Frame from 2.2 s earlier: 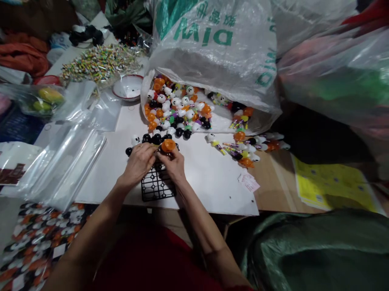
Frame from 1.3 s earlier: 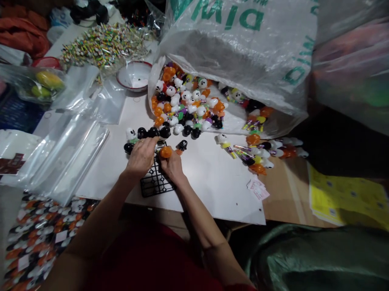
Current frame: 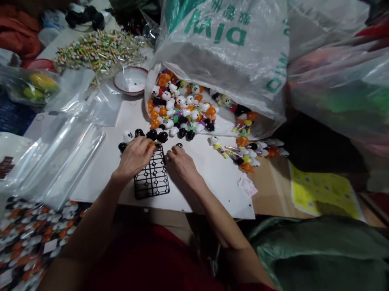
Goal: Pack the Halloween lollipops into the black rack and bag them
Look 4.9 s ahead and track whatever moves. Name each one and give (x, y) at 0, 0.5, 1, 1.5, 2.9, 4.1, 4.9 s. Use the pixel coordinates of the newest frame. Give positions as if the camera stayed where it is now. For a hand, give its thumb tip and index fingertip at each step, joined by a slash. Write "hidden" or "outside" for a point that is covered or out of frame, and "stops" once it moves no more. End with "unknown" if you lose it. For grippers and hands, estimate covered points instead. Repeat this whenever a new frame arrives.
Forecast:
black plastic grid rack: (151, 174) (153, 178) (147, 176) (146, 174) (149, 177) (149, 177) (145, 181)
black-headed lollipop: (178, 147) (163, 139) (157, 138) (157, 136) (159, 139) stops
white ghost lollipop with yellow collar: (216, 144) (216, 144) (216, 145) (164, 150) (160, 149) stops
black lollipop with green collar: hidden hidden hidden (184, 132) (182, 151) (161, 171) (140, 167)
orange pumpkin lollipop: hidden hidden hidden hidden hidden (127, 166) (136, 156)
left hand: (153, 148)/(153, 146) (163, 152)/(165, 142) (156, 146)/(155, 147) (152, 145)/(153, 145) unknown
right hand: (169, 160)/(164, 160) (158, 151)/(158, 151) (221, 153)/(221, 151) (156, 154)/(155, 155) (187, 159)/(182, 156) (159, 181)/(161, 181) (149, 168)/(147, 165)

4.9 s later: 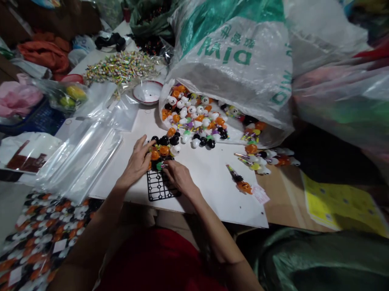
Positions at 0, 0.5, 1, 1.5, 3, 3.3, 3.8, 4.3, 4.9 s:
orange pumpkin lollipop with black collar: (241, 182) (241, 182) (203, 162) (175, 170) hidden hidden hidden hidden hidden
white ghost lollipop with green collar: hidden hidden (195, 143) (195, 143) (168, 164) (167, 162) (166, 158) hidden hidden
white ghost lollipop with purple collar: hidden hidden hidden hidden hidden (194, 125) (190, 124) (190, 152) (173, 166)
left hand: (148, 152)/(152, 140) (155, 161)/(159, 148) (152, 160)/(158, 147) (152, 159)/(156, 146) (163, 157)/(165, 144) (166, 167)/(168, 158) (162, 160)/(164, 156) (162, 159)/(165, 153) (162, 159)/(163, 153)
right hand: (163, 167)/(161, 165) (189, 166)/(185, 159) (194, 175)/(193, 170) (163, 169)/(166, 168) (174, 170)/(173, 168) (166, 171)/(163, 164) (186, 122)/(182, 121) (191, 163)/(192, 160) (164, 168)/(165, 166)

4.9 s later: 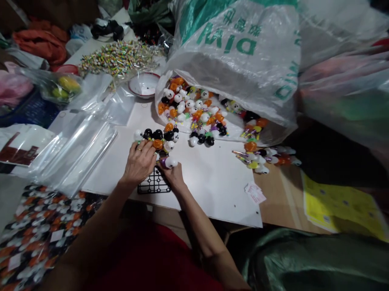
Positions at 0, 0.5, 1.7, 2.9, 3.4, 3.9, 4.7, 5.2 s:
black plastic grid rack: (154, 173) (155, 177) (155, 175) (153, 174) (159, 166) stops
white ghost lollipop with purple collar: (168, 162) (161, 156) hidden hidden (166, 149) stops
white ghost lollipop: (193, 141) (193, 141) (192, 137) hidden (177, 149) stops
orange pumpkin lollipop with purple collar: hidden hidden hidden hidden hidden hidden (117, 156) (134, 162)
black lollipop with white collar: hidden hidden (201, 135) (201, 135) (198, 137) (205, 136) (187, 163) (194, 162)
left hand: (156, 155)/(158, 148) (158, 157)/(158, 148) (166, 157)/(167, 152) (171, 157)/(172, 148) (171, 122)/(174, 116) unknown
right hand: (159, 164)/(160, 163) (171, 159)/(168, 162) (184, 138)/(178, 136) (163, 162)/(163, 156) (187, 147)/(185, 145) (197, 147)/(197, 142) (193, 176)/(191, 173) (197, 172)/(201, 168)

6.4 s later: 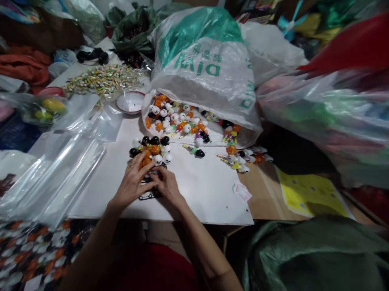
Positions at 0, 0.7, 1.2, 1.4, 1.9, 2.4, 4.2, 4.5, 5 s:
black plastic grid rack: (148, 181) (155, 177) (155, 177) (155, 177) (153, 180) (156, 179) (152, 181) (148, 184) (147, 183)
orange pumpkin lollipop with purple collar: (146, 162) (147, 161) (139, 172) stops
black lollipop with white collar: (157, 171) (155, 177) (153, 181) (153, 181) (163, 179) (152, 178) (138, 174) stops
black witch lollipop with green collar: (196, 152) (198, 160) (197, 157) (148, 172) stops
left hand: (156, 178)/(157, 162) (150, 173)/(153, 170) (141, 181)/(137, 174) (137, 185)/(135, 181) (143, 178)/(140, 177) (142, 180)/(143, 178) (138, 178)/(137, 183) (132, 182)/(131, 186) (132, 180)/(129, 188)
right hand: (152, 176)/(150, 173) (183, 162)/(182, 163) (190, 167)/(188, 168) (177, 181)/(175, 178) (158, 180)/(158, 178) (156, 182)/(153, 176) (176, 156)/(172, 157) (182, 130)/(184, 127) (183, 123)/(182, 118)

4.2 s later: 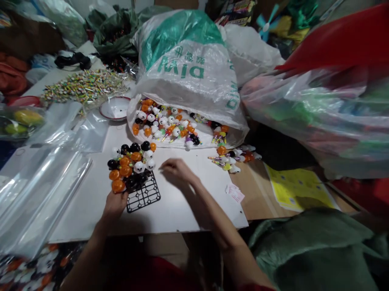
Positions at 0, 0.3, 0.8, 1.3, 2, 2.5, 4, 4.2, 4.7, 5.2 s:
black plastic grid rack: (142, 189) (137, 193) (136, 191) (135, 187) (132, 189) (133, 198) (135, 177) (125, 178) (133, 174) (133, 174)
white skull lollipop with green collar: hidden hidden (167, 122) (152, 150) (158, 177) (147, 186) (125, 183) (136, 180) (205, 174) (143, 175)
orange pumpkin lollipop: (153, 147) (153, 147) (153, 147) (153, 147) (153, 147) (153, 147) (153, 147) (153, 147) (179, 162) (126, 187)
left hand: (125, 188)/(125, 193) (120, 192)/(119, 197) (120, 191)/(117, 200) (120, 188)/(116, 195) (120, 191)/(117, 198) (119, 191)/(121, 192) (121, 177)/(120, 174) (124, 195)/(125, 190) (164, 168)/(167, 166) (131, 183)/(130, 182)
right hand: (164, 161)/(160, 162) (169, 133)/(171, 129) (169, 125)/(168, 121) (156, 146)/(152, 142) (152, 184)/(156, 185) (149, 185)/(146, 183) (121, 186)/(124, 184) (132, 187)/(136, 188) (188, 171)/(190, 171) (141, 179)/(140, 178)

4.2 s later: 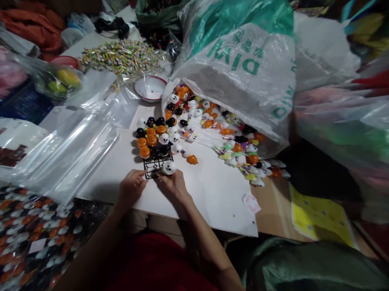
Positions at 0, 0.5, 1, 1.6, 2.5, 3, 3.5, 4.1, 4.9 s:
black plastic grid rack: (157, 162) (167, 162) stops
white skull lollipop with green collar: (168, 168) (248, 183) (173, 164) (167, 164) (170, 154) stops
orange pumpkin lollipop: (190, 159) (207, 161) (153, 171) (154, 167) (160, 153) stops
white ghost lollipop with orange collar: hidden hidden hidden hidden (204, 160) (195, 178) (136, 151) (143, 160) (149, 147)
black lollipop with white collar: hidden hidden hidden hidden (212, 142) (243, 179) (182, 156) (177, 162) (181, 152)
left hand: (148, 177)/(149, 173) (189, 162)/(192, 161) (156, 168)/(154, 166) (155, 168)/(153, 168) (186, 159)/(194, 149) (186, 172)/(189, 174) (144, 154)/(143, 152) (148, 164)/(145, 167) (202, 171)/(204, 173)
right hand: (159, 173)/(161, 174) (221, 174)/(220, 174) (166, 167)/(165, 166) (164, 170)/(162, 167) (212, 151)/(212, 154) (220, 176)/(219, 174) (172, 160)/(170, 158) (183, 165)/(180, 163) (223, 150)/(223, 149)

